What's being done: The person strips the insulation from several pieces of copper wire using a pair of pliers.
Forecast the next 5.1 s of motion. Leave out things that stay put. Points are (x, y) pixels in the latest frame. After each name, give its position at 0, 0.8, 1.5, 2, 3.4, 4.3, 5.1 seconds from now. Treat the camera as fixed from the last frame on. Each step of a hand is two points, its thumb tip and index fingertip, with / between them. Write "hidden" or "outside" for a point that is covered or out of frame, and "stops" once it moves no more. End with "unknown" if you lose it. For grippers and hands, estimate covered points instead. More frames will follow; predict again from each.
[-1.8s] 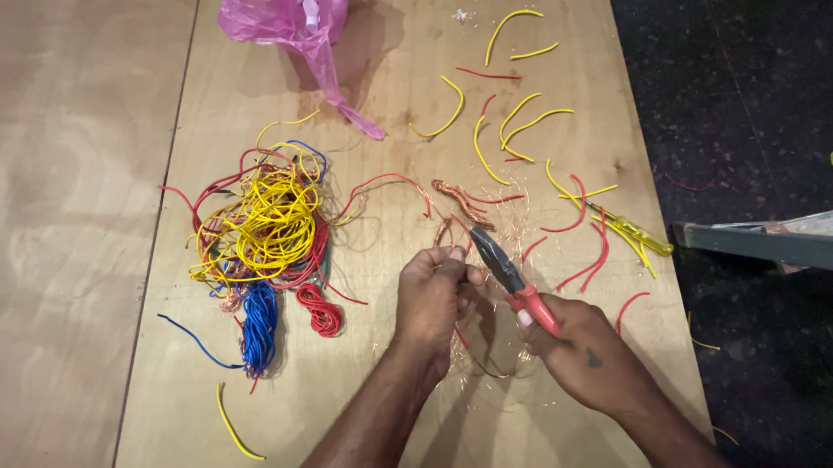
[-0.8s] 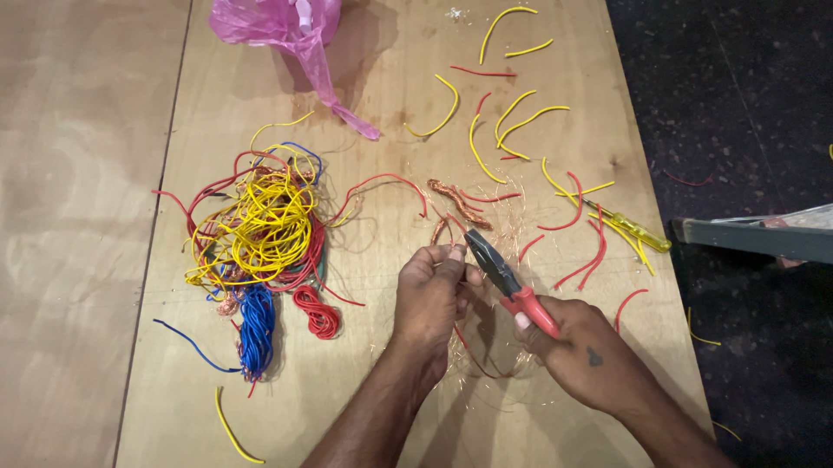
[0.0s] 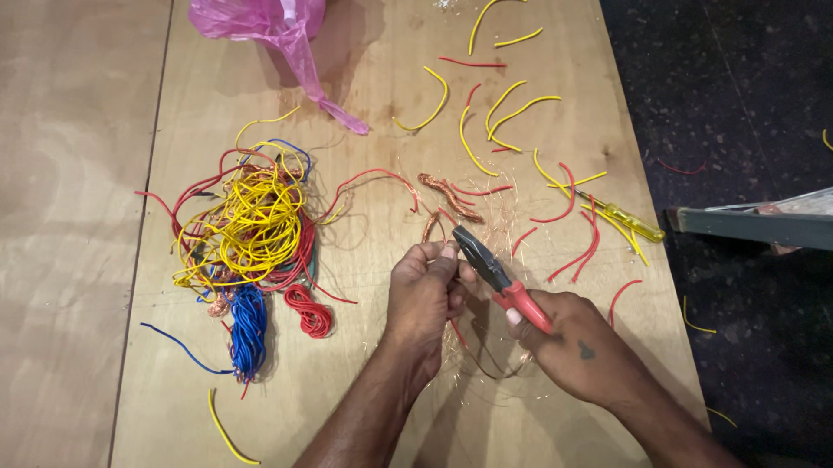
red-handled pliers: (508, 289) (509, 289) (624, 231) (644, 226) (508, 298) (616, 238) (529, 273)
partly stripped red copper wire: (453, 316) (456, 312) (512, 360) (442, 360) (451, 318) (406, 286) (425, 327)
left hand: (451, 245)/(460, 252) (451, 247)/(461, 251) (544, 323)/(544, 333) (435, 368)/(445, 372) (485, 289)/(484, 300) (427, 245)/(416, 248) (438, 252)/(453, 258)
right hand: (509, 321)/(506, 312) (507, 330)/(506, 333) (610, 229)/(593, 247) (631, 219)/(616, 240) (507, 343)/(485, 335) (608, 265)/(586, 249) (526, 311)/(515, 301)

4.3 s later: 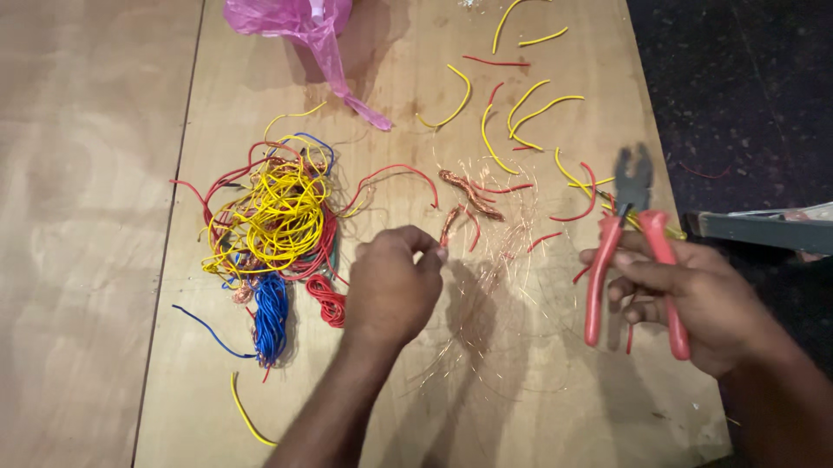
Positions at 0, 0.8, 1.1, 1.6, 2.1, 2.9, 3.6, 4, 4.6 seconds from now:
red-handled pliers: (634, 237) (545, 270) (532, 280) (543, 273) (598, 240) (612, 232) (678, 213) (563, 271) (576, 255)
partly stripped red copper wire: (423, 279) (440, 319) (439, 321) (440, 330) (447, 340) (419, 329) (395, 313) (362, 294) (396, 305)
left hand: (444, 239)/(433, 242) (456, 246)/(470, 253) (459, 242)/(475, 245) (474, 249)/(478, 264) (495, 287)/(492, 294) (465, 271)/(464, 284) (424, 250)/(428, 261) (375, 228)/(382, 236) (421, 235)/(425, 247)
right hand: (625, 264)/(602, 247) (541, 307)/(530, 297) (532, 317)/(515, 308) (533, 298)/(524, 307) (585, 242)/(568, 252) (596, 239)/(581, 247) (658, 212)/(647, 218) (573, 303)/(560, 313) (573, 284)/(573, 282)

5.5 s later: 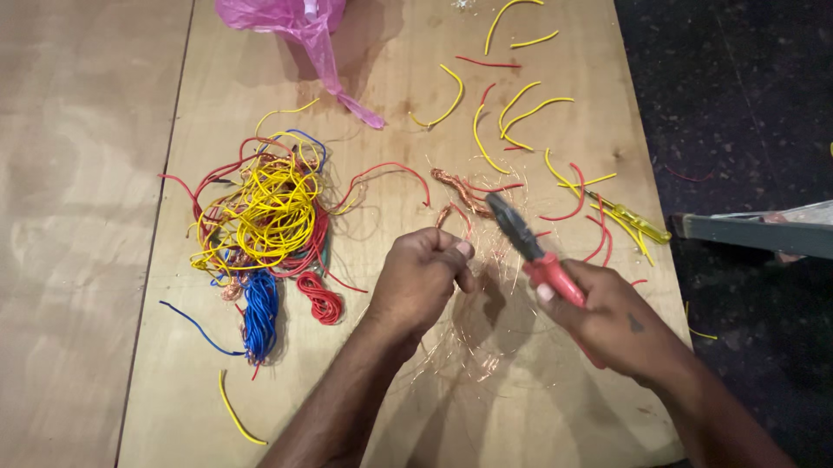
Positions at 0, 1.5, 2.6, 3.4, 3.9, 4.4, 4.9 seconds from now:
red-handled pliers: (540, 266) (573, 247) (539, 277) (589, 243) (613, 225) (572, 261) (534, 271)
partly stripped red copper wire: (433, 312) (372, 295) (417, 311) (424, 323) (334, 273) (395, 293) (422, 314)
left hand: (465, 249)/(467, 266) (401, 208)/(408, 221) (455, 240)/(460, 255) (467, 256)/(471, 268) (336, 187)/(348, 196) (429, 214)/(429, 232) (461, 237)/(463, 257)
right hand: (536, 293)/(533, 286) (570, 280)/(571, 272) (534, 303)/(534, 310) (576, 256)/(562, 256) (612, 244)/(595, 247) (570, 285)/(569, 285) (530, 301)/(529, 286)

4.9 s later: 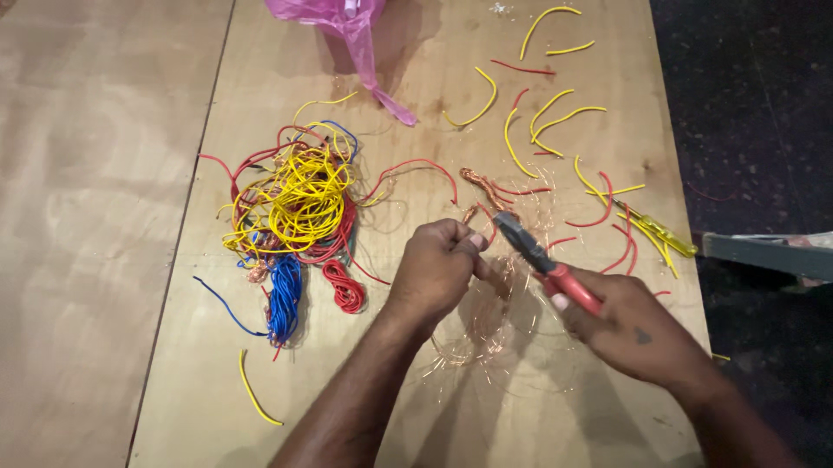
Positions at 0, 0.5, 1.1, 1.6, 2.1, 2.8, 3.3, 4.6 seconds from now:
red-handled pliers: (553, 274) (549, 272) (564, 263) (558, 269) (565, 264) (578, 251) (604, 252) (544, 279)
partly stripped red copper wire: (440, 309) (443, 305) (465, 299) (474, 302) (478, 322) (511, 323) (414, 303) (429, 316)
left hand: (483, 236)/(483, 255) (477, 240)/(483, 253) (497, 257)/(491, 272) (505, 272)/(496, 288) (499, 296)/(498, 292) (497, 337)/(497, 334) (460, 247)/(468, 253) (482, 257)/(477, 271)
right hand: (548, 303)/(546, 289) (548, 298)/(540, 281) (561, 291)/(556, 280) (552, 287)/(544, 297) (559, 272)/(544, 275) (573, 270)/(561, 271) (593, 267)/(581, 273) (537, 300)/(528, 296)

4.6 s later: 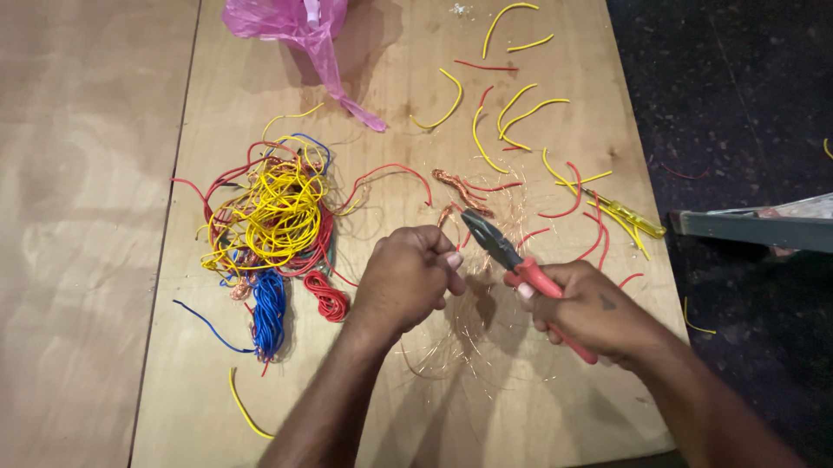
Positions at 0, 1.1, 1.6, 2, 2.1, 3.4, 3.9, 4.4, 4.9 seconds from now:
red-handled pliers: (523, 272) (548, 281) (532, 275) (531, 276) (534, 274) (521, 278) (513, 276) (526, 258) (548, 236)
partly stripped red copper wire: (410, 319) (397, 316) (412, 316) (417, 317) (418, 317) (420, 317) (438, 310) (455, 326) (460, 345)
left hand: (458, 256)/(453, 270) (438, 252)/(437, 261) (450, 255)/(449, 266) (454, 258)/(452, 270) (454, 259)/(451, 270) (454, 254)/(452, 271) (456, 254)/(458, 277) (475, 268)/(465, 275) (481, 289)/(466, 299)
right hand: (517, 293)/(509, 289) (582, 322)/(565, 305) (540, 313)/(527, 293) (529, 306)/(526, 291) (528, 304)/(526, 288) (512, 302)/(507, 291) (505, 296)/(496, 298) (520, 287)/(509, 284) (542, 260)/(532, 253)

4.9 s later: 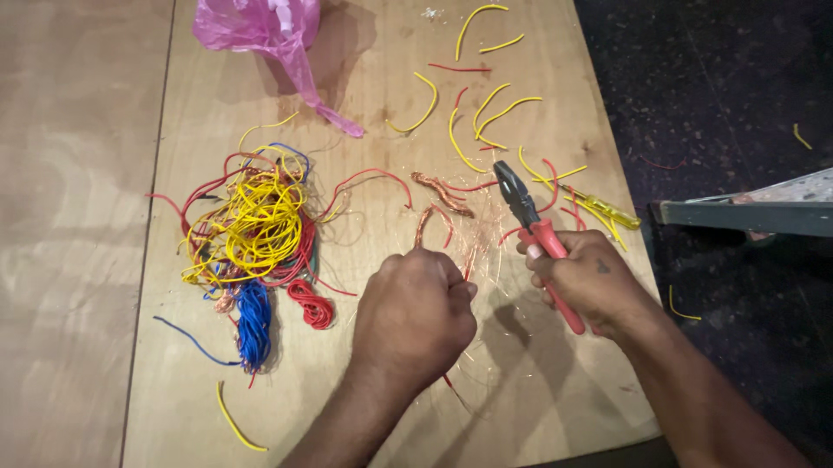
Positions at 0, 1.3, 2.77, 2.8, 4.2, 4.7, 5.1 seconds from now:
red-handled pliers: (536, 234) (557, 243) (562, 231) (561, 233) (553, 241) (527, 266) (577, 217)
partly stripped red copper wire: (449, 344) (389, 317) (430, 325) (430, 325) (410, 315) (418, 310) (429, 313)
left hand: (468, 288)/(454, 298) (431, 256)/(425, 275) (463, 277)/(458, 296) (464, 278)/(459, 297) (447, 263)/(442, 277) (452, 256)/(447, 273) (460, 264)/(456, 282)
right hand: (531, 258)/(521, 251) (573, 277)/(560, 264) (549, 252)/(547, 246) (553, 251)/(550, 245) (569, 278)/(565, 266) (529, 296)/(526, 284) (564, 240)/(557, 236)

